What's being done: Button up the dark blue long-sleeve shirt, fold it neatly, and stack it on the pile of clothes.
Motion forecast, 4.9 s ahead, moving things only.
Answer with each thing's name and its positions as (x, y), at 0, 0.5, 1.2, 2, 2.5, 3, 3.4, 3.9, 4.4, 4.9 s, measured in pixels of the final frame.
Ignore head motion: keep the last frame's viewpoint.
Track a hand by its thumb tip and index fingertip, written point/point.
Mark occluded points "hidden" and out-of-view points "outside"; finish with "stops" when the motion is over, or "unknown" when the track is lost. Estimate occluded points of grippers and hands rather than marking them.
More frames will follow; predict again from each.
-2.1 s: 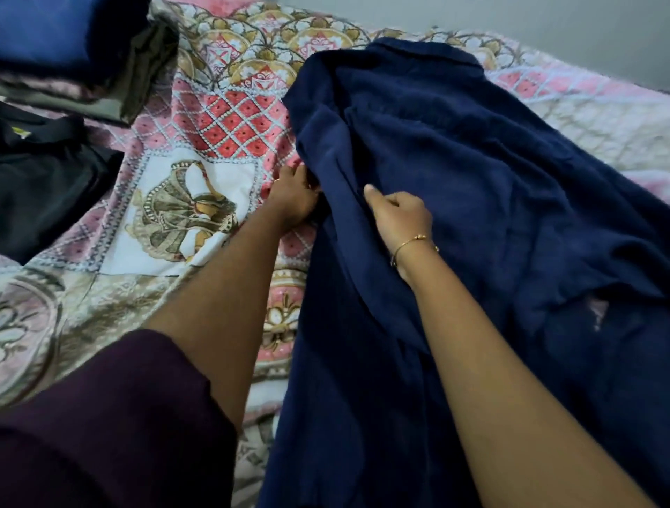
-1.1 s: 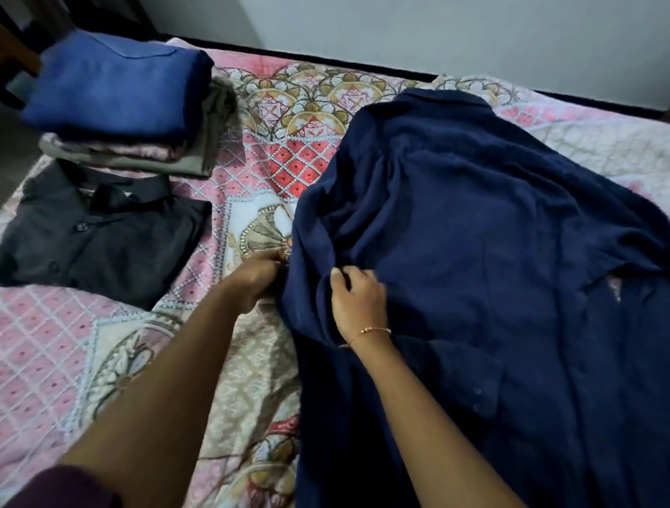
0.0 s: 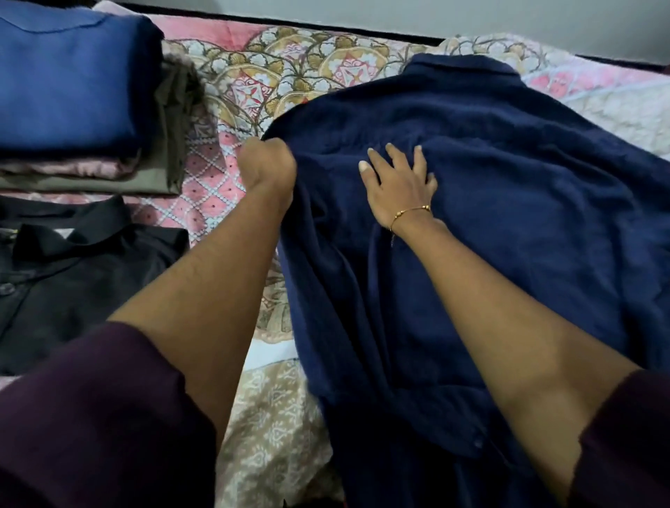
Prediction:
dark blue long-sleeve shirt: (487, 288) (466, 283) (484, 290) (483, 296) (486, 297) (491, 302) (510, 367) (519, 417) (547, 423) (566, 443)
left hand: (263, 140)/(263, 142) (250, 120)/(261, 136) (269, 230)/(264, 221) (325, 265)/(290, 264) (261, 236)/(246, 229) (341, 308)/(279, 278) (277, 407)/(274, 376) outside outside outside
right hand: (362, 164)/(368, 150) (322, 174)/(340, 147) (322, 279)/(320, 270) (308, 306)/(308, 289) (395, 305)/(397, 294) (415, 349)/(442, 348) outside outside outside outside

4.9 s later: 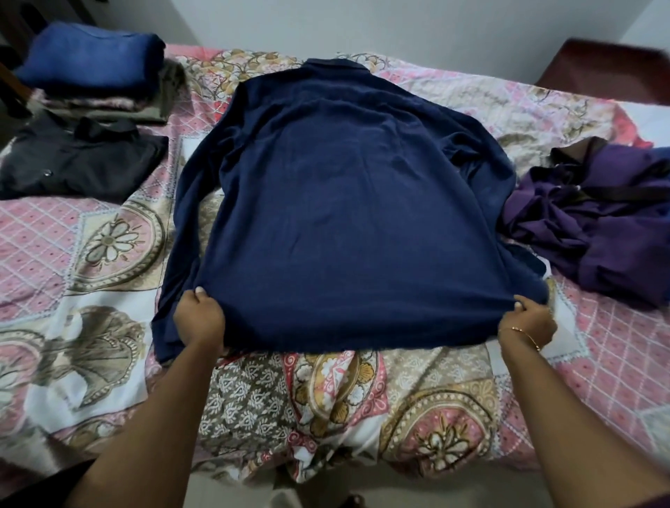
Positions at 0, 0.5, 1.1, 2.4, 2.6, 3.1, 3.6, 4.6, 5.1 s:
dark blue long-sleeve shirt: (345, 194) (346, 196) (343, 197) (342, 173) (339, 162) (326, 153) (315, 143) (349, 167) (330, 154)
left hand: (195, 292)/(205, 302) (205, 297)/(218, 309) (208, 294)/(203, 295) (199, 149)/(188, 155) (218, 141)/(203, 149) (167, 96)/(171, 103) (169, 59)/(170, 79) (270, 126)/(260, 132) (226, 121)/(228, 119)
right hand: (523, 312)/(521, 301) (503, 311)/(511, 305) (416, 297)/(428, 279) (255, 164)/(256, 151) (245, 148)/(246, 131) (210, 151)/(216, 135) (201, 142)/(207, 130) (300, 129)/(298, 127) (241, 83)/(233, 86)

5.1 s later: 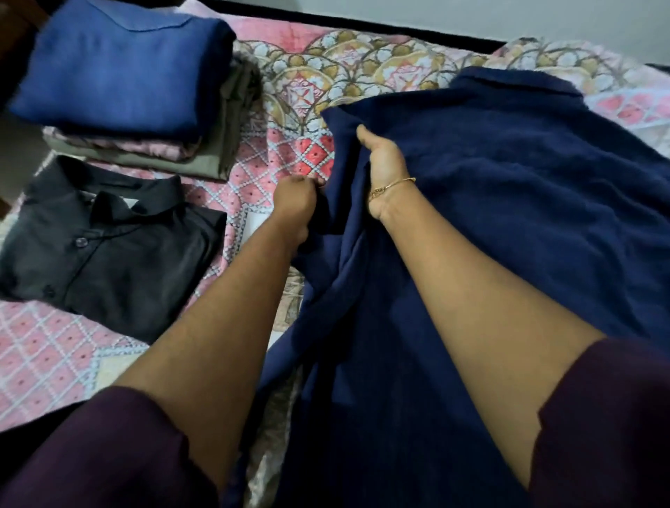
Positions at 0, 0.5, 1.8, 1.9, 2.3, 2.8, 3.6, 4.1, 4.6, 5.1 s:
dark blue long-sleeve shirt: (492, 288) (492, 283) (556, 418) (541, 395) (546, 365) (551, 365) (523, 340) (518, 328) (513, 328) (514, 338)
left hand: (315, 185)/(320, 193) (362, 181)/(340, 181) (499, 438)/(506, 429) (444, 408)/(458, 407) (361, 316)/(350, 281) (329, 276)/(343, 284) (387, 189)/(372, 158) (381, 146)/(361, 120) (481, 328)/(446, 283) (398, 332)/(414, 304)
right hand: (351, 128)/(336, 136) (413, 153)/(399, 148) (473, 356)/(451, 410) (493, 357)/(472, 386) (537, 381)/(532, 384) (565, 336)/(522, 349) (532, 315)/(535, 301) (518, 322)/(519, 307) (552, 325)/(528, 301) (620, 383)/(624, 359)

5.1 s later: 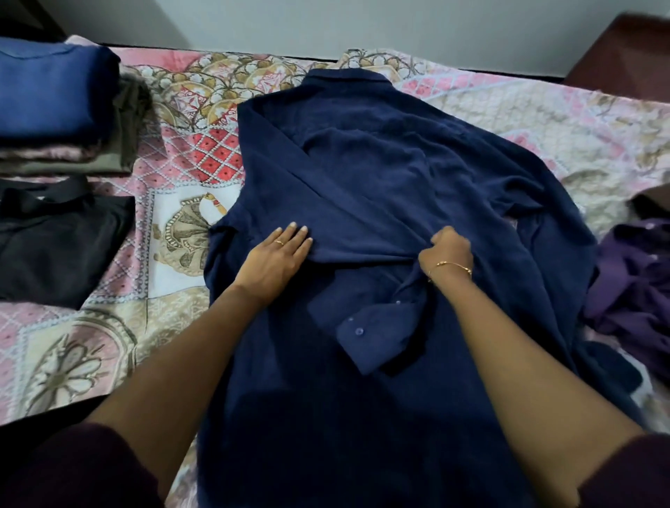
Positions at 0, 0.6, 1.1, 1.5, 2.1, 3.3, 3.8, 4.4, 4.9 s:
dark blue long-sleeve shirt: (377, 246) (381, 257) (382, 261) (386, 261) (383, 257) (370, 240) (369, 238) (372, 245) (357, 246)
left hand: (290, 254)/(303, 238) (362, 286)/(355, 295) (434, 297)/(413, 302) (424, 320)/(431, 351) (381, 307)/(379, 262) (293, 247)/(280, 211) (370, 261)/(369, 232) (224, 272)/(213, 267) (248, 315)/(224, 294)
right hand: (438, 252)/(442, 240) (418, 292)/(418, 294) (440, 285)/(442, 303) (454, 300)/(467, 320) (485, 316)/(484, 323) (341, 216)/(345, 210) (412, 230)/(385, 228) (230, 251)/(239, 276) (249, 229)/(239, 234)

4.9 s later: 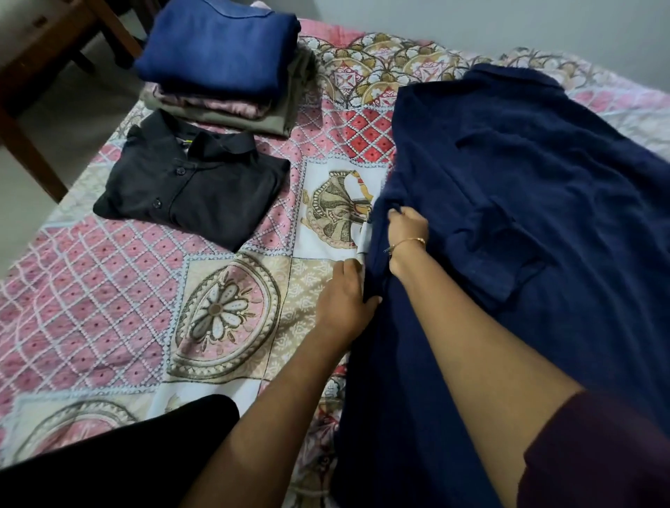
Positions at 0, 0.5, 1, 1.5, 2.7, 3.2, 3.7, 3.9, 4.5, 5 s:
dark blue long-sleeve shirt: (513, 257) (542, 264) (562, 279) (579, 287) (569, 316) (583, 327) (572, 321) (593, 334) (578, 327) (560, 324)
left hand: (377, 295)/(357, 269) (393, 350)/(385, 334) (417, 369)/(422, 332) (422, 399)/(405, 388) (667, 505)/(655, 442) outside outside outside/(667, 500) (529, 423)/(531, 448) (510, 425)/(489, 429)
right hand: (392, 213)/(383, 216) (442, 235)/(439, 236) (411, 282)/(427, 277) (425, 337)/(427, 306) outside outside outside outside outside/(542, 481) (531, 461)/(539, 453)

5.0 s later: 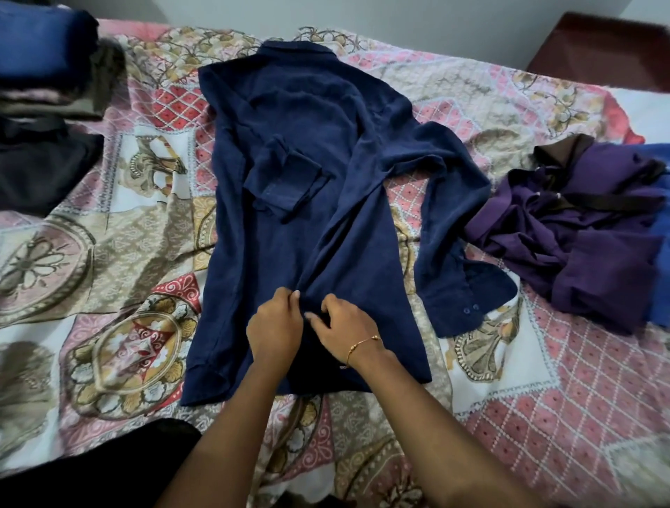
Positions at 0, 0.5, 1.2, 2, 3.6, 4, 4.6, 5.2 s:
dark blue long-sleeve shirt: (309, 204) (309, 199) (304, 198) (318, 204) hidden hidden (280, 170) (282, 171)
left hand: (291, 290)/(284, 300) (250, 295)/(246, 295) (303, 246)/(298, 255) (369, 185)/(368, 153) unknown
right hand: (308, 310)/(325, 309) (266, 274)/(260, 281) (331, 252)/(325, 244) (405, 149)/(413, 159) unknown

